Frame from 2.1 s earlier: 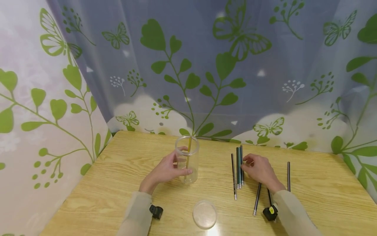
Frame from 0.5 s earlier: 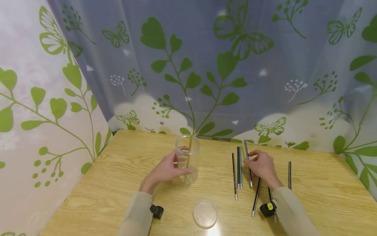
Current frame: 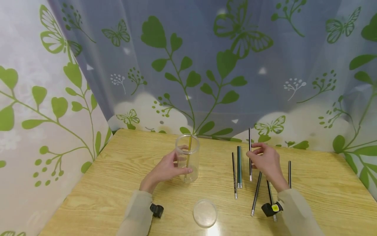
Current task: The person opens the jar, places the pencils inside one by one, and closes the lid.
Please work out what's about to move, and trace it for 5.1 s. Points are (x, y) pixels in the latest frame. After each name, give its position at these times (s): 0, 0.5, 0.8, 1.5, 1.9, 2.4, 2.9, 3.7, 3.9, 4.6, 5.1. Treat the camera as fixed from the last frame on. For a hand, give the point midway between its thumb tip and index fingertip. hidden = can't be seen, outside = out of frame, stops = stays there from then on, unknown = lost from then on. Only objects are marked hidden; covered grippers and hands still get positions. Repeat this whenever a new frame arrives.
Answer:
dark blue pencil with silver tip: (250, 155) (250, 146) (249, 141) (240, 128) (231, 123) (224, 120) (217, 118) (200, 134) (197, 141) (189, 157) (189, 158)
right hand: (246, 147) (248, 141) (247, 136) (240, 121) (234, 115) (230, 109) (225, 107) (207, 117) (202, 121) (191, 139) (192, 140)

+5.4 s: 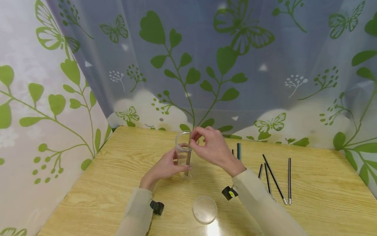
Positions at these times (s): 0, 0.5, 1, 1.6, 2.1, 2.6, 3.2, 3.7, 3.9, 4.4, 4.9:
black pencil with silver tip: (237, 151) (237, 151) (237, 151) (237, 151) (237, 151) (238, 164) (241, 164) (244, 159) (245, 156) (245, 149) (243, 142)
teal green pencil: (240, 152) (240, 152) (240, 152) (240, 152) (240, 152) (240, 152) (247, 166) stops
right hand: (191, 140) (194, 138) (208, 141) (224, 148) (232, 154) (234, 157) (235, 162) (239, 154) (240, 152) (242, 141) (243, 133)

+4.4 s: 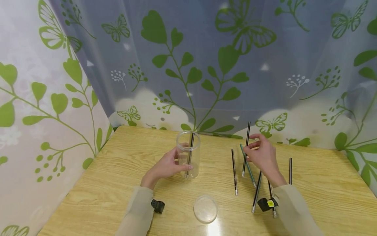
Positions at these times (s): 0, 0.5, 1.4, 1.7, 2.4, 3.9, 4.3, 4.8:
black pencil with silver tip: (246, 149) (244, 142) (235, 124) (228, 121) (217, 113) (195, 146) (191, 154) (191, 156)
right hand: (243, 141) (244, 133) (238, 114) (233, 110) (224, 103) (196, 126) (192, 137) (191, 139)

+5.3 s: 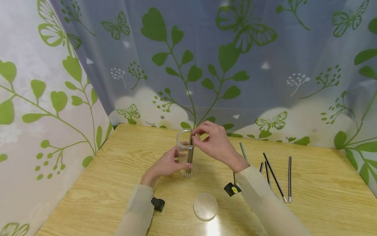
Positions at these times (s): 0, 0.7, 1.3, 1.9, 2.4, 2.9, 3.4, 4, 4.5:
black pencil with white lettering: (234, 171) (234, 171) (234, 171) (234, 171) (234, 171) (234, 170) (235, 171) (237, 168) (238, 154)
right hand: (193, 136) (204, 137) (220, 145) (229, 150) (231, 156) (230, 159) (230, 160) (231, 156) (234, 142)

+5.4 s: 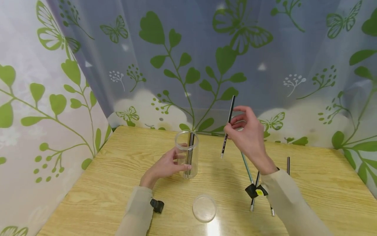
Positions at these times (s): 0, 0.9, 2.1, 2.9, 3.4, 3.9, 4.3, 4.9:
black pencil with white lettering: (228, 127) (216, 112) (196, 126) (192, 148) (192, 153) stops
right hand: (228, 118) (218, 109) (197, 117) (192, 131) (192, 138) (192, 138) (193, 141) (201, 138)

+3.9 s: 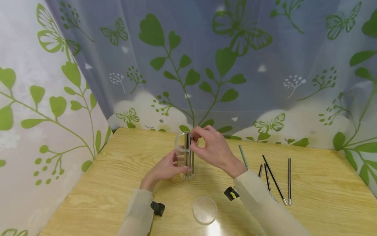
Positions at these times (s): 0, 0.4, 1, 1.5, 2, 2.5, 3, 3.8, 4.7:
right hand: (192, 140) (193, 142) (201, 139) (223, 147) (246, 157) (264, 161) (276, 162) (284, 166) (288, 161)

